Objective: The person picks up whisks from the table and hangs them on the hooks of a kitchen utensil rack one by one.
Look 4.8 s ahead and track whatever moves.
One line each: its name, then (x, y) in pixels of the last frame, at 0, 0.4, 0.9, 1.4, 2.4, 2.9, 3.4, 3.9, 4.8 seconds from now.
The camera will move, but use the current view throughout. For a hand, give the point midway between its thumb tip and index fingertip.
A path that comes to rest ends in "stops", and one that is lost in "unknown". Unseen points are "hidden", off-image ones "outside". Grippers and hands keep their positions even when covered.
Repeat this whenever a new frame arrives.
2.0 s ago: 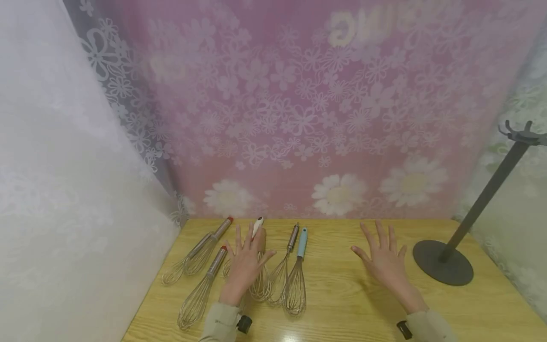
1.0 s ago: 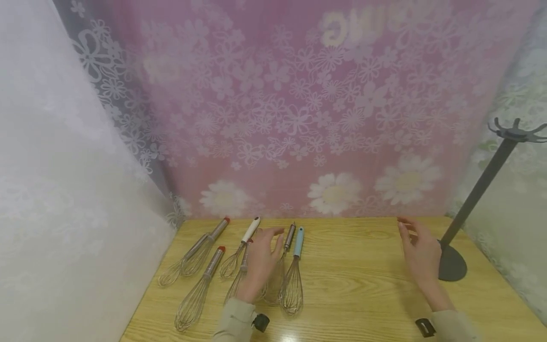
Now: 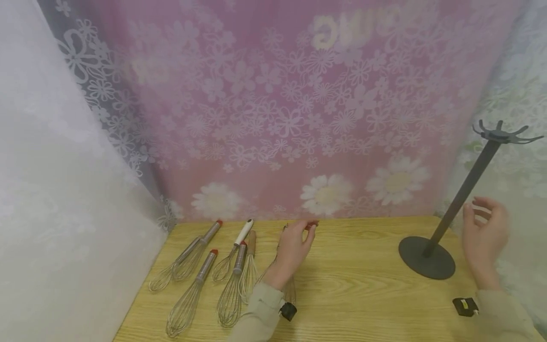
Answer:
black utensil rack with hooks: (460, 199) (460, 199) (458, 198) (457, 197) (448, 205) (435, 206) (425, 205) (415, 208) (408, 208)
left hand: (323, 223) (340, 219) (354, 221) (366, 220) (382, 231) (392, 230) (404, 226) (411, 227) (405, 229)
right hand: (476, 198) (474, 188) (467, 188) (463, 187) (454, 197) (440, 197) (431, 198) (422, 200) (414, 201)

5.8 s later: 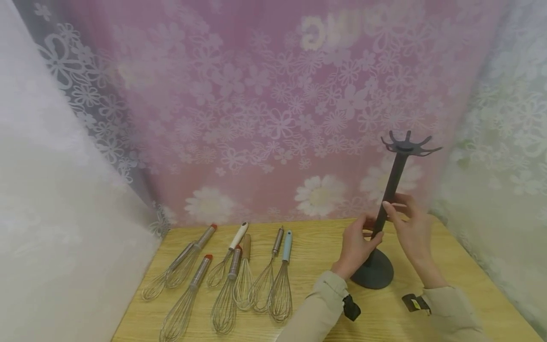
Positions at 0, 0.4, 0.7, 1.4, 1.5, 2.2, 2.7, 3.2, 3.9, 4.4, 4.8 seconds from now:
black utensil rack with hooks: (385, 207) (378, 207) (373, 207) (363, 208) (362, 208) (352, 208) (344, 210) (338, 210) (333, 209) (325, 209) (319, 210)
left hand: (385, 226) (379, 226) (374, 226) (365, 227) (363, 227) (354, 227) (346, 228) (341, 227) (336, 228) (330, 227) (325, 228)
right hand: (391, 200) (383, 200) (378, 200) (368, 200) (366, 200) (356, 201) (348, 203) (343, 202) (337, 202) (330, 203) (324, 204)

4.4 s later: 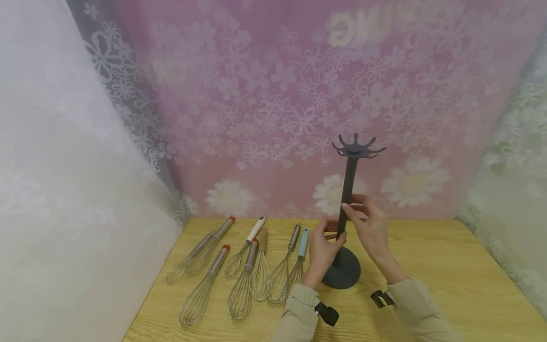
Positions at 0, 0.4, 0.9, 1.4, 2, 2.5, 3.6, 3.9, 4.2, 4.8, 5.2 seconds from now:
black utensil rack with hooks: (344, 207) (339, 208) (333, 209) stops
left hand: (349, 226) (343, 227) (338, 227) (337, 228) (336, 228) (337, 228) (337, 228) (337, 228) (337, 228) (336, 229) (326, 226)
right hand: (350, 202) (344, 202) (337, 203) (336, 202) (338, 202) (365, 179) (356, 150) (348, 151) stops

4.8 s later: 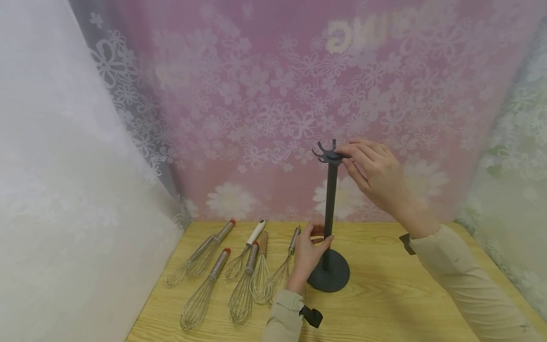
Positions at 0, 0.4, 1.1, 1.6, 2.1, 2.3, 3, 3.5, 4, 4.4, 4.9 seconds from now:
whisk with light blue handle: (298, 271) (298, 271) (298, 271) (298, 271) (298, 271) (301, 268) (303, 265) (305, 262) (308, 259) stops
left hand: (335, 231) (325, 228) (314, 229) (312, 239) (313, 242) (313, 245) (315, 246) (315, 241) (318, 235) stops

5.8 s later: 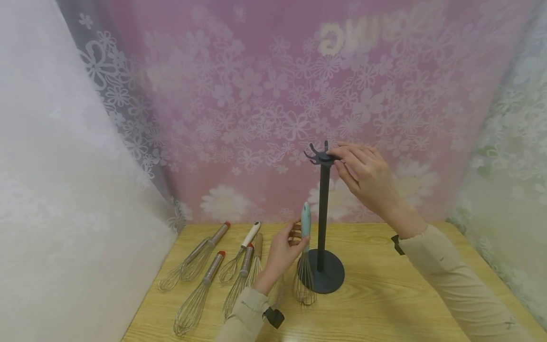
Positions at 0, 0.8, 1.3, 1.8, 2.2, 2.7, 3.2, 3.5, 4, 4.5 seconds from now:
whisk with light blue handle: (305, 250) (303, 238) (300, 232) (299, 227) (300, 221) (301, 211) (301, 204) (298, 201) (295, 197) (291, 197)
left hand: (312, 227) (309, 217) (306, 210) (305, 205) (306, 199) (307, 190) (308, 182) (307, 178) stops

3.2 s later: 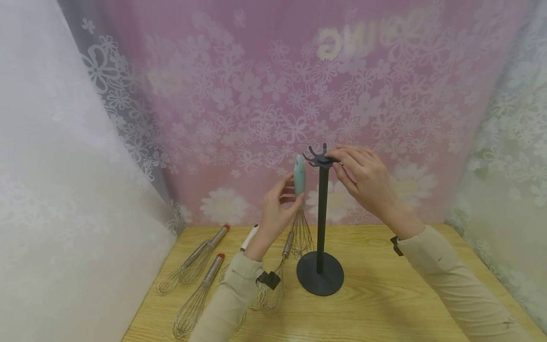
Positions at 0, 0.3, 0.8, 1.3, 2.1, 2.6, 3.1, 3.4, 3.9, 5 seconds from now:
whisk with light blue handle: (300, 205) (298, 202) (294, 199) (291, 198) (297, 201) (306, 201) stops

